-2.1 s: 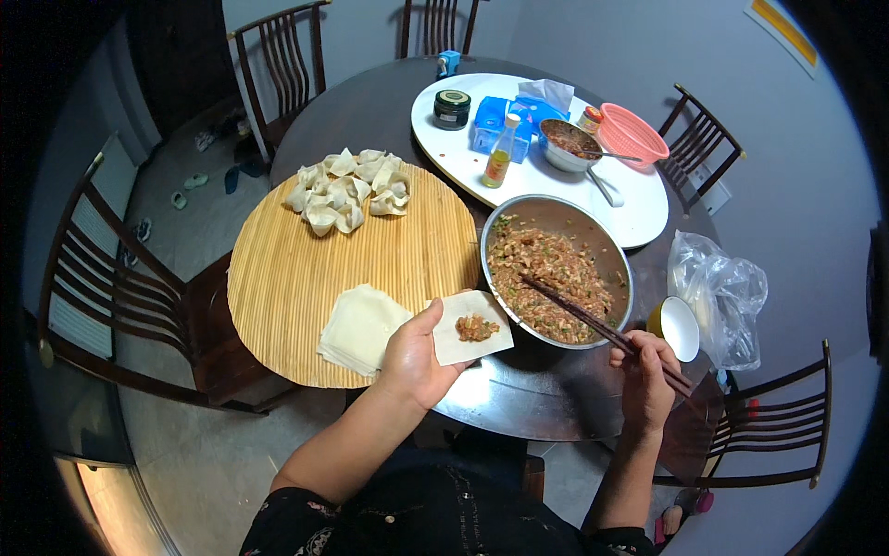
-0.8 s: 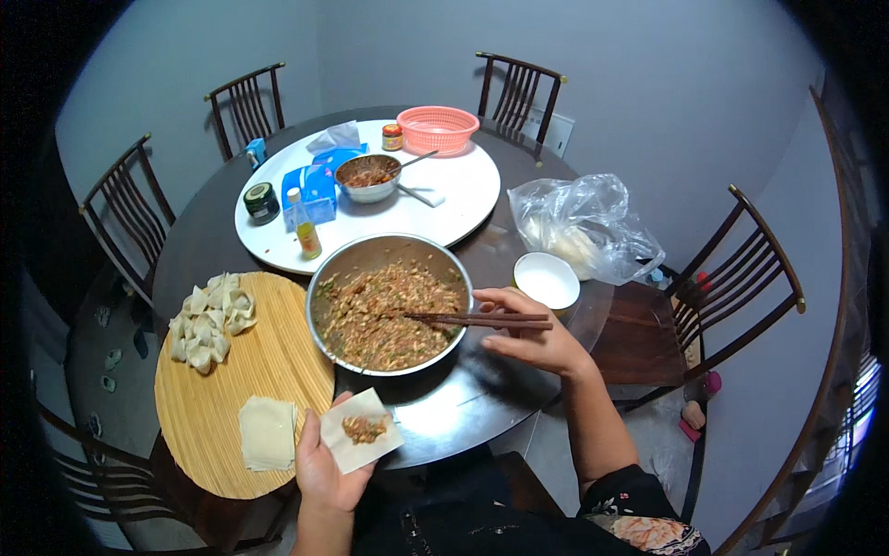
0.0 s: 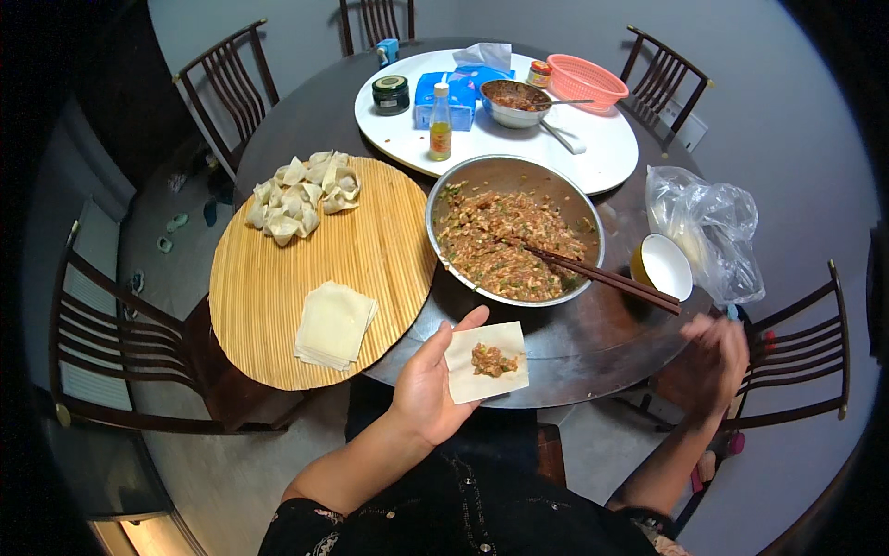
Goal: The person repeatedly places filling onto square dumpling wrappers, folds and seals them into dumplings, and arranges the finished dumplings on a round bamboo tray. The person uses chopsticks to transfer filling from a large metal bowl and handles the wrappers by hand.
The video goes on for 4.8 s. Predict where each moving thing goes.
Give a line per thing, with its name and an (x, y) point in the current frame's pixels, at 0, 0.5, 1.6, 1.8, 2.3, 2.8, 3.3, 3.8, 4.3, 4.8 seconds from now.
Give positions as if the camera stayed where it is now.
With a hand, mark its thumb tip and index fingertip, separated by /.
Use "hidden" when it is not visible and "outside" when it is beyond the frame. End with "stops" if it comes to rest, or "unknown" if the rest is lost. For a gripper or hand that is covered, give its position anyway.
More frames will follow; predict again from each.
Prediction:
square dumpling wrapper with meat filling: (486, 361) (501, 360) (494, 366) (478, 354) (478, 354) (484, 346) (476, 355) (491, 349) (490, 360) (494, 339)
left hand: (446, 322)/(489, 311) (460, 328)/(502, 310) (446, 321)/(486, 298) (427, 317)/(468, 289) (421, 324)/(469, 293) (451, 346)/(469, 297) (484, 360)/(470, 307) (488, 365)/(488, 325) (493, 362)/(484, 359) (468, 339)/(476, 333)
right hand: (720, 326)/(701, 338) (476, 444)/(493, 426) (476, 484)/(498, 456) (503, 459)/(524, 438) (475, 409)/(483, 397) (501, 379)/(513, 369) (514, 349)/(529, 341) (520, 348)/(527, 350) (515, 351)/(518, 355) (530, 340)/(515, 326)

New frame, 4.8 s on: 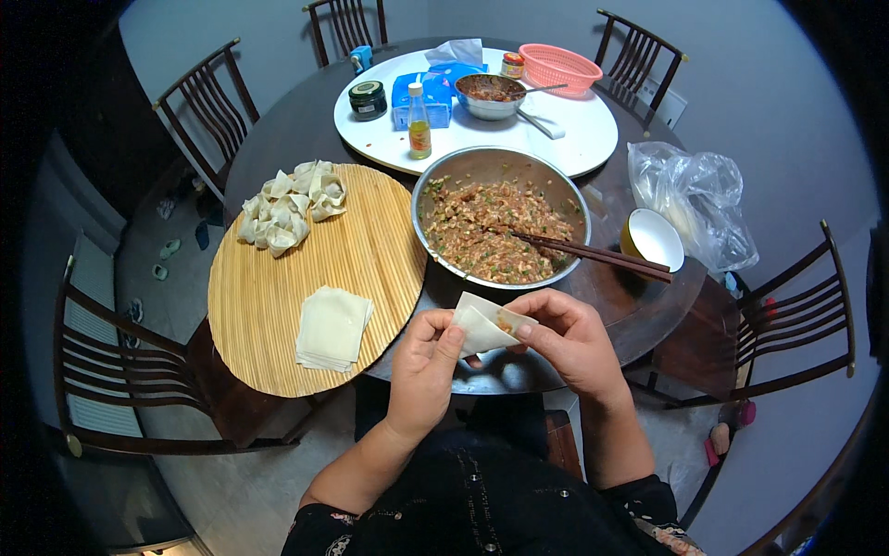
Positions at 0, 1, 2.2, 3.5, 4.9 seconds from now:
square dumpling wrapper with meat filling: (486, 327) (491, 338) (488, 340) (490, 356) (469, 331)
left hand: (461, 330)/(468, 324) (479, 344)/(484, 334) (468, 341)/(478, 325) (493, 346)/(494, 344) (451, 317)/(478, 302)
right hand: (521, 324)/(506, 312) (519, 381)/(516, 357) (505, 355)/(514, 339) (510, 341)/(510, 343) (479, 383)/(483, 386)

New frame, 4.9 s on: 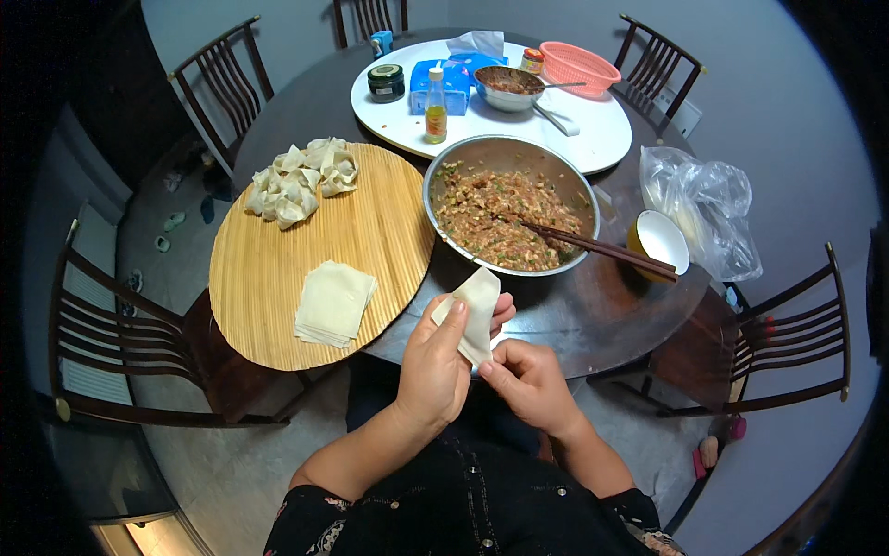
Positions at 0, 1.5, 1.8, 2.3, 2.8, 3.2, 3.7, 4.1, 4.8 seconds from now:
square dumpling wrapper with meat filling: (474, 314) (519, 344) (485, 321) (464, 306) (482, 306) (484, 330) (479, 335) (460, 333) (457, 334)
left hand: (457, 298)/(485, 286) (518, 330)/(539, 323) (475, 308)/(501, 296) (462, 299)/(479, 294) (474, 313)/(475, 287) (475, 321)/(483, 299) (479, 318)/(489, 320) (455, 320)/(461, 320) (448, 321)/(446, 317)
right hand: (479, 368)/(482, 372) (568, 392)/(561, 365) (532, 367)/(540, 360) (486, 339)/(495, 343) (492, 324)/(498, 318) (498, 316)/(498, 309) (491, 305)/(484, 281) (465, 345)/(459, 303) (479, 321)/(462, 308)

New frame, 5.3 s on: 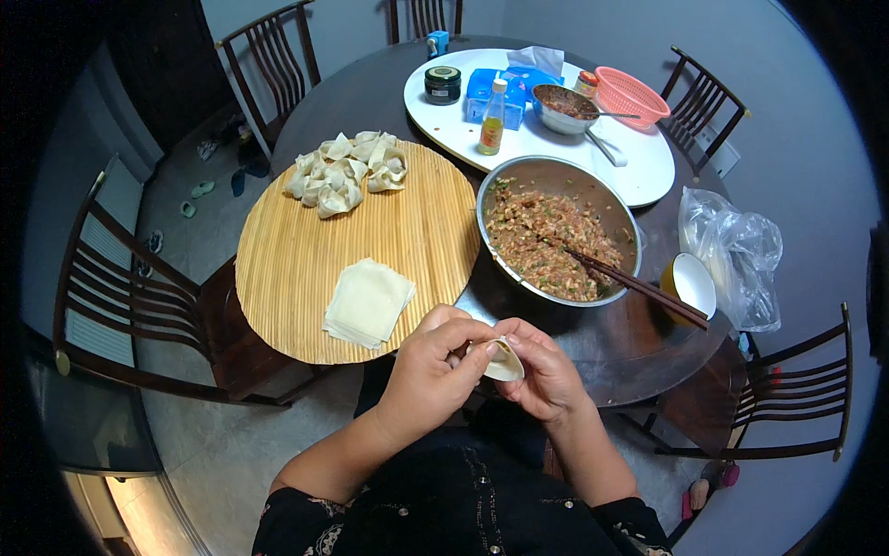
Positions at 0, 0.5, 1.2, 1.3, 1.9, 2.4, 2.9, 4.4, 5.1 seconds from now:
square dumpling wrapper with meat filling: (503, 360) (501, 359) (496, 358) (495, 356) (495, 370) (494, 356) (485, 341) (486, 353) (478, 321)
left hand: (490, 350)/(493, 336) (492, 352)/(494, 343) (486, 347)/(487, 342) (489, 348)/(490, 340) (492, 357)/(489, 355) (486, 343)/(486, 339) (472, 329)/(468, 331) (494, 337)/(486, 332) (464, 325)/(474, 296)
right hand: (515, 335)/(494, 335) (511, 357)/(518, 349) (510, 355)/(515, 351) (512, 351)/(515, 347) (507, 363)/(514, 357) (510, 344)/(517, 344) (491, 377)/(495, 312) (491, 364)/(480, 347) (488, 335)/(477, 318)

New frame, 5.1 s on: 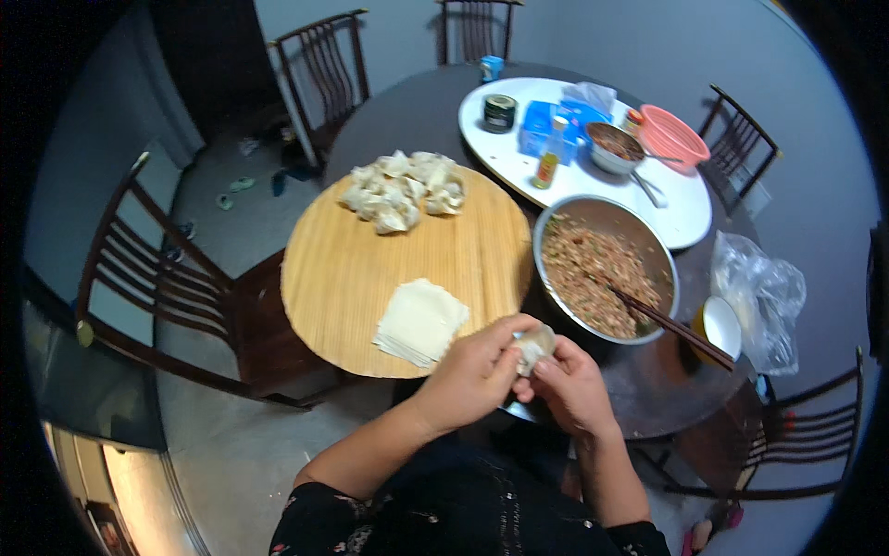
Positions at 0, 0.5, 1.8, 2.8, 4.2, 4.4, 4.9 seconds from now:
square dumpling wrapper with meat filling: (533, 349) (479, 321) (433, 212) stops
square dumpling wrapper: (422, 320) (422, 320) (422, 320) (439, 313) (415, 277) (444, 271) (459, 299)
left hand: (518, 351)/(530, 325) (469, 309)/(468, 315) (416, 304)/(409, 286) (430, 310)/(429, 293) (385, 255)/(420, 238) (407, 249)/(442, 226) (391, 253)/(462, 250)
right hand: (536, 362)/(526, 345) (509, 344)/(503, 322) (490, 348)/(492, 345) (453, 290)/(462, 292) (441, 266)/(436, 224) (447, 310)/(448, 286) (492, 261)/(490, 269)

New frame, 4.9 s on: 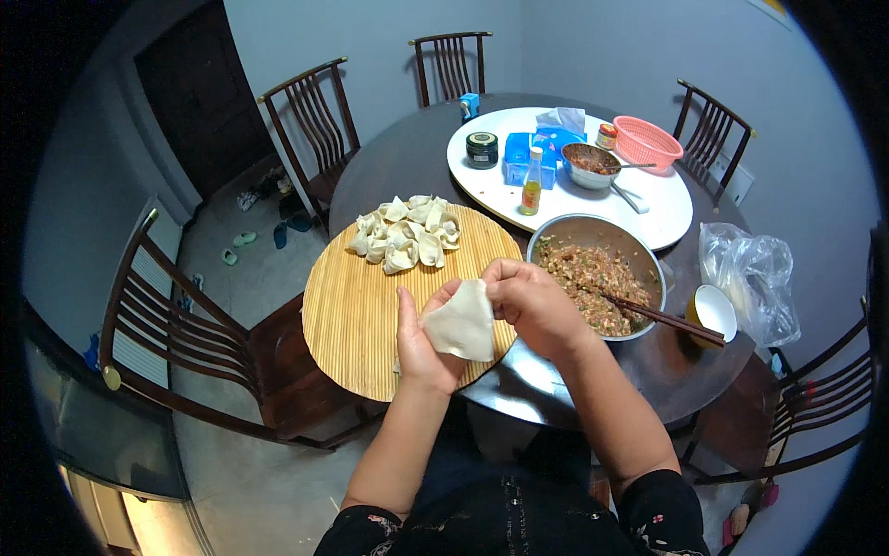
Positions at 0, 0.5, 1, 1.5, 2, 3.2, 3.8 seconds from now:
pair of dark wooden chopsticks: (665, 318) (665, 318) (665, 318) (665, 318) (661, 312) (636, 349) (644, 337)
square dumpling wrapper: (463, 322) (470, 325) (439, 336) (477, 344) (470, 330) (527, 346) (529, 342)
left hand: (398, 290)/(461, 280) (429, 308)/(465, 281) (401, 323)/(431, 295) (455, 328)/(472, 311) (450, 315)/(468, 304) (501, 320)/(534, 312) (504, 314)/(534, 311)
right hand: (486, 285)/(485, 292) (469, 282)/(468, 274) (435, 264)/(444, 243) (665, 341)/(666, 331) (672, 307)/(660, 313) (676, 364)/(661, 359) (666, 342)/(657, 339)

